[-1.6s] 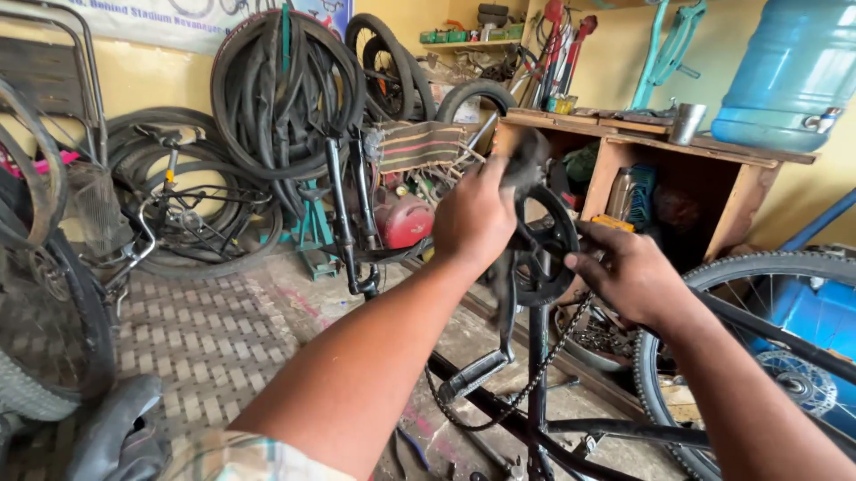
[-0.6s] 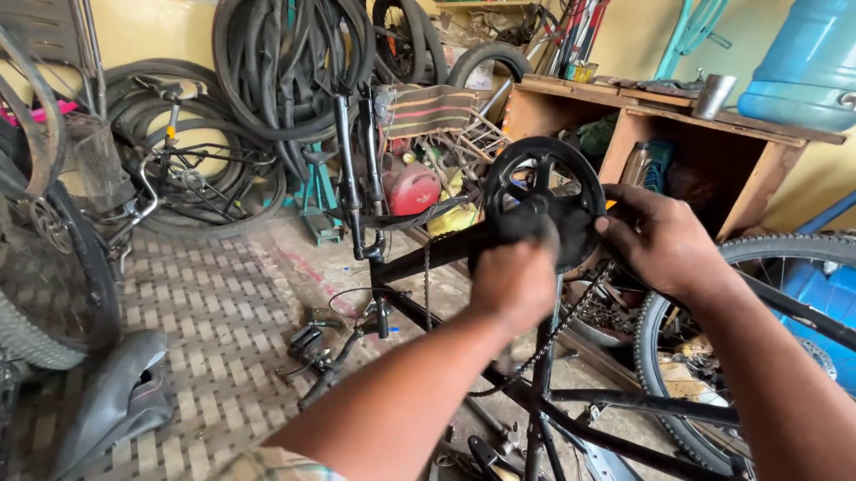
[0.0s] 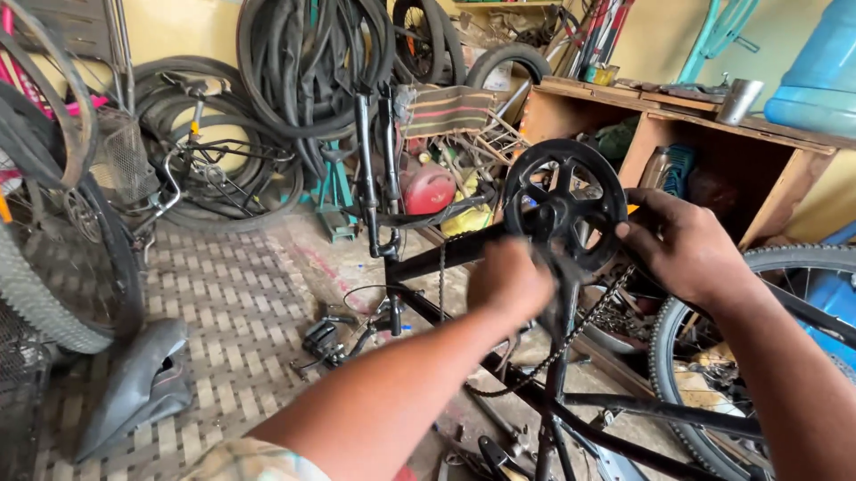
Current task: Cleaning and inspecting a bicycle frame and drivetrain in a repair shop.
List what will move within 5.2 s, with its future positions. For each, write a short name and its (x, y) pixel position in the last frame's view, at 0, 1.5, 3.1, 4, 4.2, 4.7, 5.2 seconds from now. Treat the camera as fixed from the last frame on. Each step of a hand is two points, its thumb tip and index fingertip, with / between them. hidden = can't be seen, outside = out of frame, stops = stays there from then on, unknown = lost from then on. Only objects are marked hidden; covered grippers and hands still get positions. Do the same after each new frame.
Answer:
black cleaning rag: (546, 267) (521, 166) hidden hidden hidden (612, 352) (756, 383)
left hand: (539, 264)/(534, 265) (547, 195)/(536, 189) (710, 312)/(696, 261) (738, 300)/(738, 268) (721, 296)/(731, 252) (702, 277)/(703, 239) (703, 284)/(691, 257)
right hand: (619, 229)/(628, 195) (615, 231)/(624, 227) unknown

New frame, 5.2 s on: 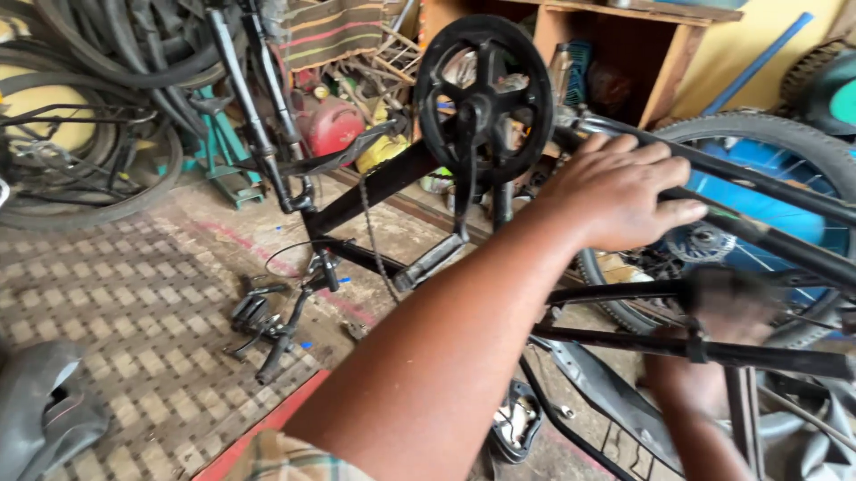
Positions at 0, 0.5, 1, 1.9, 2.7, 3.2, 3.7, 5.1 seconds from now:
black cleaning rag: (722, 291) (699, 297) (733, 442) outside outside outside outside outside
left hand: (707, 209)/(680, 181) (713, 217)/(687, 190) (697, 235)/(670, 192) (699, 239)/(656, 189) (710, 241)/(667, 182) (713, 240)/(665, 186) (712, 239)/(664, 186) (641, 270)/(673, 150)
right hand: (664, 332)/(683, 304) (662, 331)/(715, 282) (749, 467)/(772, 398) outside outside outside outside unknown

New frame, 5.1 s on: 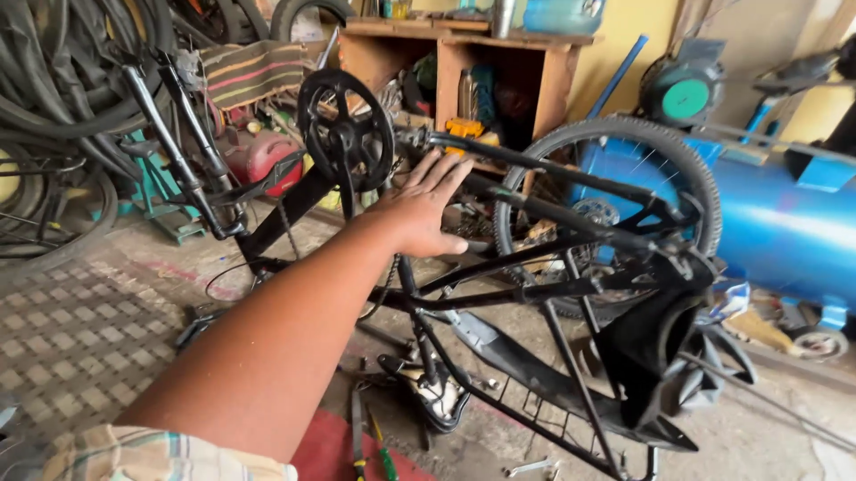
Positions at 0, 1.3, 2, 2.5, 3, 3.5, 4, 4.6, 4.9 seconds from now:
black cleaning rag: (649, 347) (649, 347) (649, 347) (649, 347) (649, 347) (767, 452) (848, 456) (770, 453) outside

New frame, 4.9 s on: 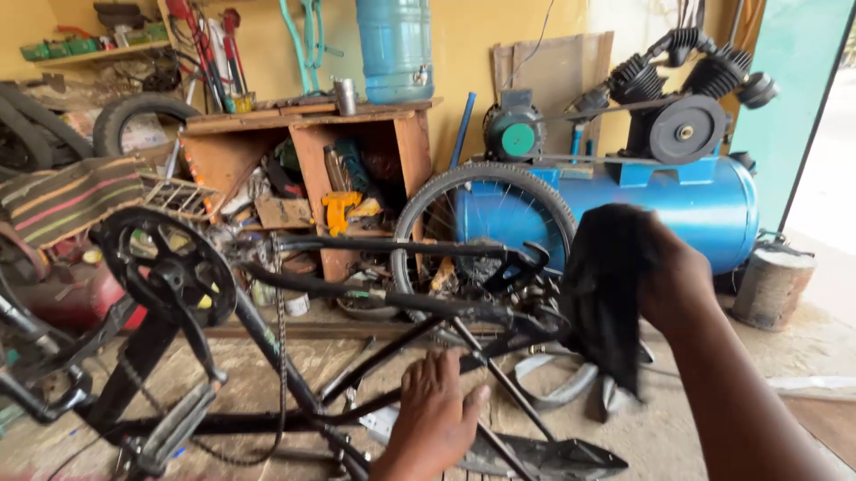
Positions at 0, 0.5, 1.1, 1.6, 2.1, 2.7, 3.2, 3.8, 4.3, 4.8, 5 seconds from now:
black cleaning rag: (606, 287) (537, 257) (460, 234) (511, 236) (519, 202) (706, 181) (601, 381) outside (531, 388) (542, 412) (574, 387)
left hand: (483, 376)/(456, 344) (491, 384)/(470, 357) (507, 382)/(480, 352) (486, 394)/(463, 343) (438, 409)/(425, 374) (481, 401)/(467, 369) (441, 359)/(416, 329) (443, 392)/(419, 352) (444, 393)/(416, 352) (447, 397)/(416, 351) (442, 419)/(405, 372)
right hand: (655, 214)/(615, 215) (526, 200)/(514, 243) (469, 241)/(454, 224) (551, 227)/(559, 224) (529, 165)/(521, 157) (763, 121)/(757, 107) (659, 310)/(638, 306) outside/(563, 471) (535, 377)/(529, 359) (539, 387)/(532, 399) (600, 380)/(594, 387)

